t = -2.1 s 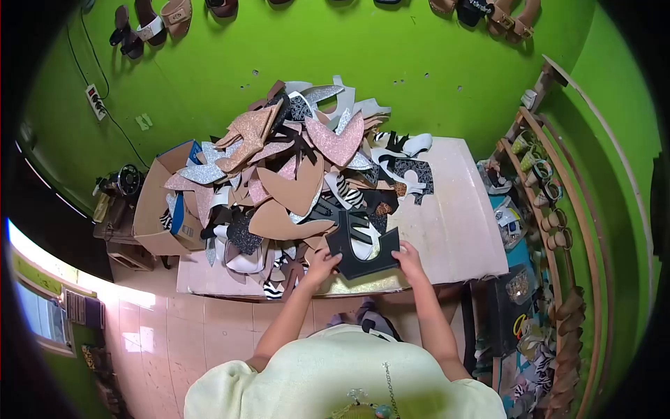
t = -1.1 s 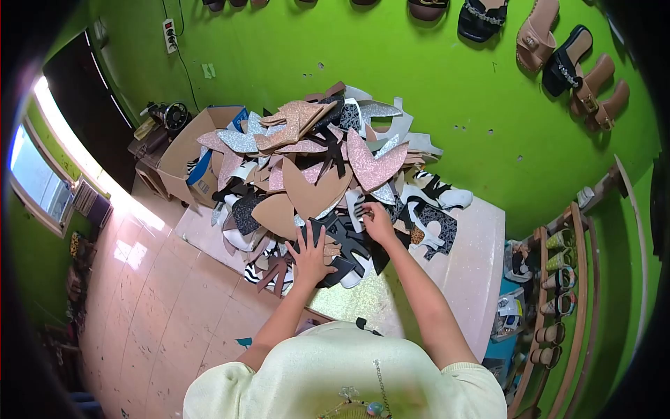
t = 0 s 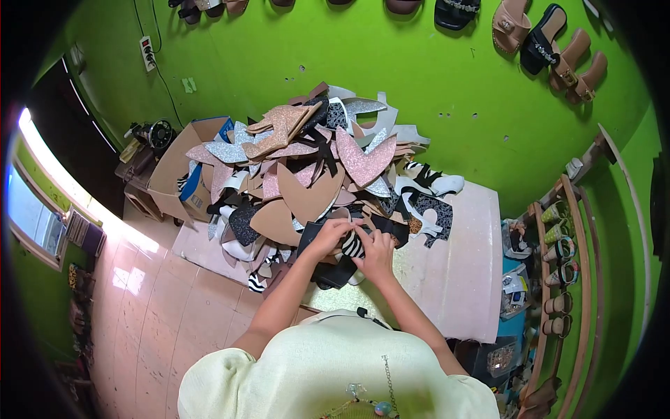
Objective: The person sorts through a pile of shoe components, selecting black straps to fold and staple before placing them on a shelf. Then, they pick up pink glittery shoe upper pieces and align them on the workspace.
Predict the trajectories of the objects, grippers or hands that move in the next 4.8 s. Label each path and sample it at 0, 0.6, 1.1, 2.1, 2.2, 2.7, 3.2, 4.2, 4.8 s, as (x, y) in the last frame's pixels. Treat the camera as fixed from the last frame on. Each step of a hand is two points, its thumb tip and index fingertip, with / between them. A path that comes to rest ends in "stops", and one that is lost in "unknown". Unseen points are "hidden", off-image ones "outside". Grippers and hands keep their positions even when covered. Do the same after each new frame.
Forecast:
zebra-print shoe upper: (352, 243) (335, 245) (325, 250) (341, 254) stops
glossy black X-shaped strap: hidden (350, 219) (351, 226) (368, 223) (380, 226) (407, 272) (449, 294) (450, 297) (454, 297)
left hand: (351, 223)/(362, 225) (317, 250)/(316, 228) (344, 273)/(344, 243) (341, 262)/(339, 233) (337, 263)/(338, 234) (394, 266)/(397, 235) (448, 283)/(444, 282) (426, 279)/(422, 275) (429, 303)/(442, 285)
right hand: (354, 259)/(358, 227) (361, 242)/(365, 225) (359, 242)/(364, 228) (377, 215)/(381, 215) (390, 217)/(390, 222) (423, 267)/(412, 274) (470, 291)/(465, 295) (477, 296)/(479, 294) (452, 310)/(463, 288)

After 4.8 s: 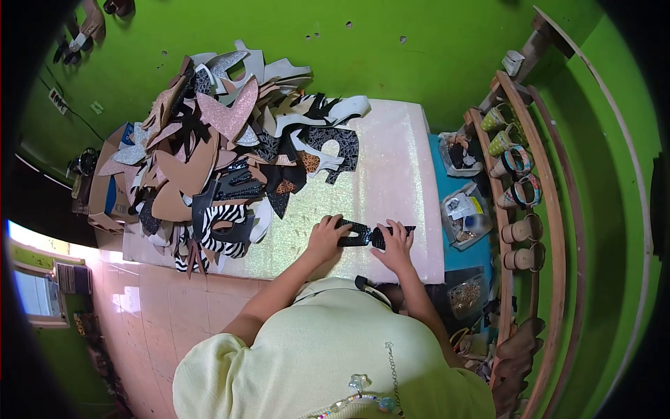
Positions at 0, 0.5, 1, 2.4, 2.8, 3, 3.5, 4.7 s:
glossy black X-shaped strap: hidden hidden hidden (200, 166) (211, 172) (232, 179) (268, 206) (380, 234)
glossy black X-shaped strap: hidden hidden hidden (211, 163) (223, 169) (242, 179) (270, 203) (348, 198)
glossy black X-shaped strap: hidden hidden hidden (210, 163) (221, 169) (240, 179) (267, 203) (345, 198)
left hand: (341, 248)/(351, 226) (347, 245)/(356, 223) (259, 208)/(250, 187) (202, 155)/(208, 149) (208, 156)/(223, 149) (235, 172)/(249, 175) (273, 204)/(279, 207) (350, 225)/(351, 204)
right hand: (372, 252)/(380, 224) (379, 246)/(387, 223) (311, 225)/(317, 202) (230, 187)/(235, 164) (233, 180)/(242, 169) (248, 185)/(255, 178) (286, 205)/(292, 202) (402, 239)/(404, 241)

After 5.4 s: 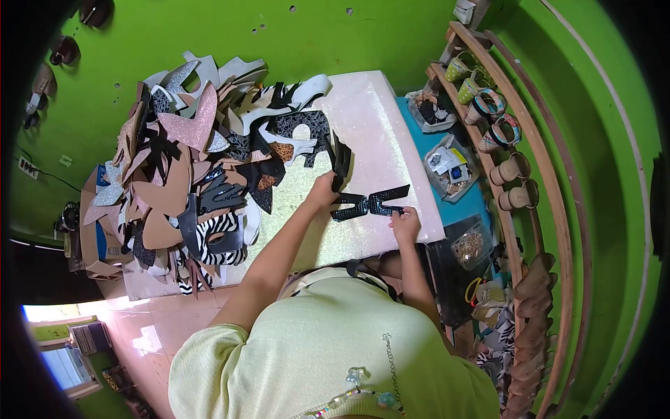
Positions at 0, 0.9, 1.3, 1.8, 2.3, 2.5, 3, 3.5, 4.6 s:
glossy black X-shaped strap: (339, 172) (323, 173) (320, 182) (333, 189) (354, 196) (359, 197) (369, 203) stops
glossy black X-shaped strap: (337, 172) (321, 173) (317, 181) (325, 190) (324, 191) (324, 189) (327, 183) (328, 184) (350, 204)
left hand: (338, 195)/(336, 177) (329, 186)/(325, 181) (313, 178)/(330, 191) (329, 204)/(326, 210) (330, 203)/(328, 198) (329, 201)/(328, 193) (333, 195)/(331, 185) (329, 199)/(325, 187) (339, 223)/(335, 216)
right hand: (394, 213)/(402, 210) (381, 211)/(393, 191) (363, 204)/(372, 186) (346, 179)/(351, 173) (382, 183)/(384, 183) (385, 195)/(389, 194) (397, 208)/(401, 209) (399, 207)/(406, 209) (372, 195)/(373, 192)

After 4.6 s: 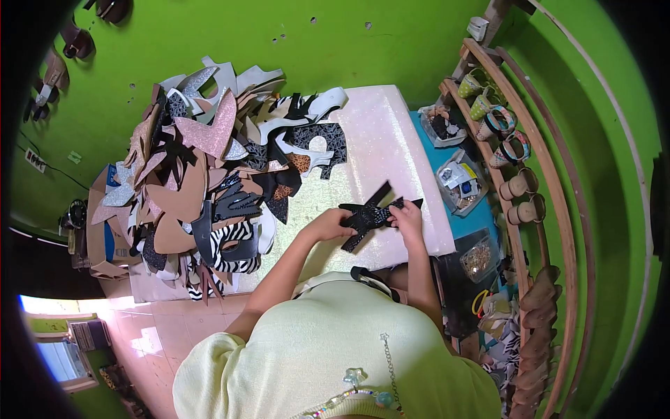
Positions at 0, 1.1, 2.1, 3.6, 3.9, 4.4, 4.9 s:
zebra-print shoe upper: (228, 234) (228, 234) (228, 234) (228, 234) (228, 234) (228, 234) (226, 253)
glossy black X-shaped strap: (366, 217) (383, 217) (383, 218) (396, 219) stops
glossy black X-shaped strap: (232, 204) (232, 204) (232, 204) (233, 204) (226, 214) (225, 182) (208, 175)
glossy black X-shaped strap: hidden hidden hidden (231, 201) (225, 212) (223, 180) (206, 175)
left hand: (356, 235)/(352, 229) (350, 212)/(339, 203) (365, 237)/(368, 203) (231, 220)/(211, 198) (229, 228)/(216, 205) (219, 199)/(208, 176) (213, 190)/(205, 168)
right hand: (388, 209)/(389, 206) (410, 226)/(423, 218) (405, 228)/(400, 206) (257, 223)/(243, 196) (249, 220)/(236, 190) (248, 204)/(264, 173) (229, 256)/(226, 232)

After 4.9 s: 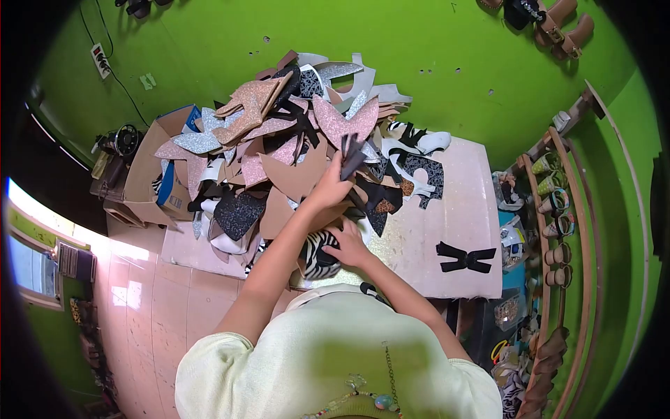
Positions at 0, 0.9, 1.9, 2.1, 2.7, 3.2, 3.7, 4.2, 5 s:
glossy black X-shaped strap: (350, 164) (411, 207) (473, 239) (485, 235) (504, 245) (472, 247) (478, 248) (472, 259) (486, 255)
glossy black X-shaped strap: (348, 164) (404, 199) (465, 231) (451, 216) (441, 233) (455, 237) (458, 237) (452, 236) (473, 238)
left hand: (350, 181)/(348, 157) (412, 202)/(412, 193) (476, 225)/(473, 227) (456, 209)/(458, 214) (453, 236)/(449, 233) (470, 248)/(461, 232) (468, 249)/(463, 236) (460, 251)/(457, 239) (478, 252)/(477, 237)
right hand: (325, 249)/(327, 226) (425, 227)/(435, 214) (475, 244)/(478, 241) (488, 242)/(489, 239) (508, 247)/(511, 244) (470, 250)/(473, 247) (487, 248)/(488, 250) (493, 249)/(491, 242) (506, 246)/(505, 239)

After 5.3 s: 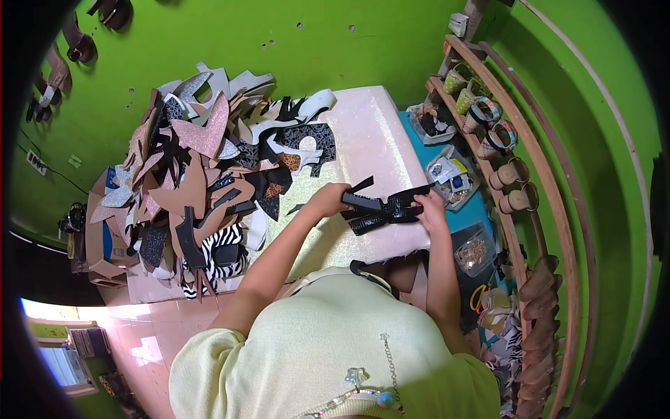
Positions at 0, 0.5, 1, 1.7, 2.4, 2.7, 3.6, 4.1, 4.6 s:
glossy black X-shaped strap: (349, 197) (340, 196) (340, 199) (339, 201) (338, 202) (336, 202) (348, 213) (385, 205) (385, 212)
left hand: (349, 209)/(348, 194) (346, 209)/(340, 198) (345, 209)/(336, 199) (345, 211)/(336, 202) (343, 217)/(336, 201) (342, 214)/(335, 200) (355, 207)/(365, 217) (350, 215)/(353, 218) (345, 209)/(343, 211)
right hand: (415, 195)/(417, 191) (410, 205)/(416, 200) (414, 204)/(418, 200) (418, 203)/(421, 201) (421, 200)/(425, 193) (419, 200)/(425, 190) (347, 192)/(350, 174) (412, 183)/(414, 183) (416, 199)/(420, 200)

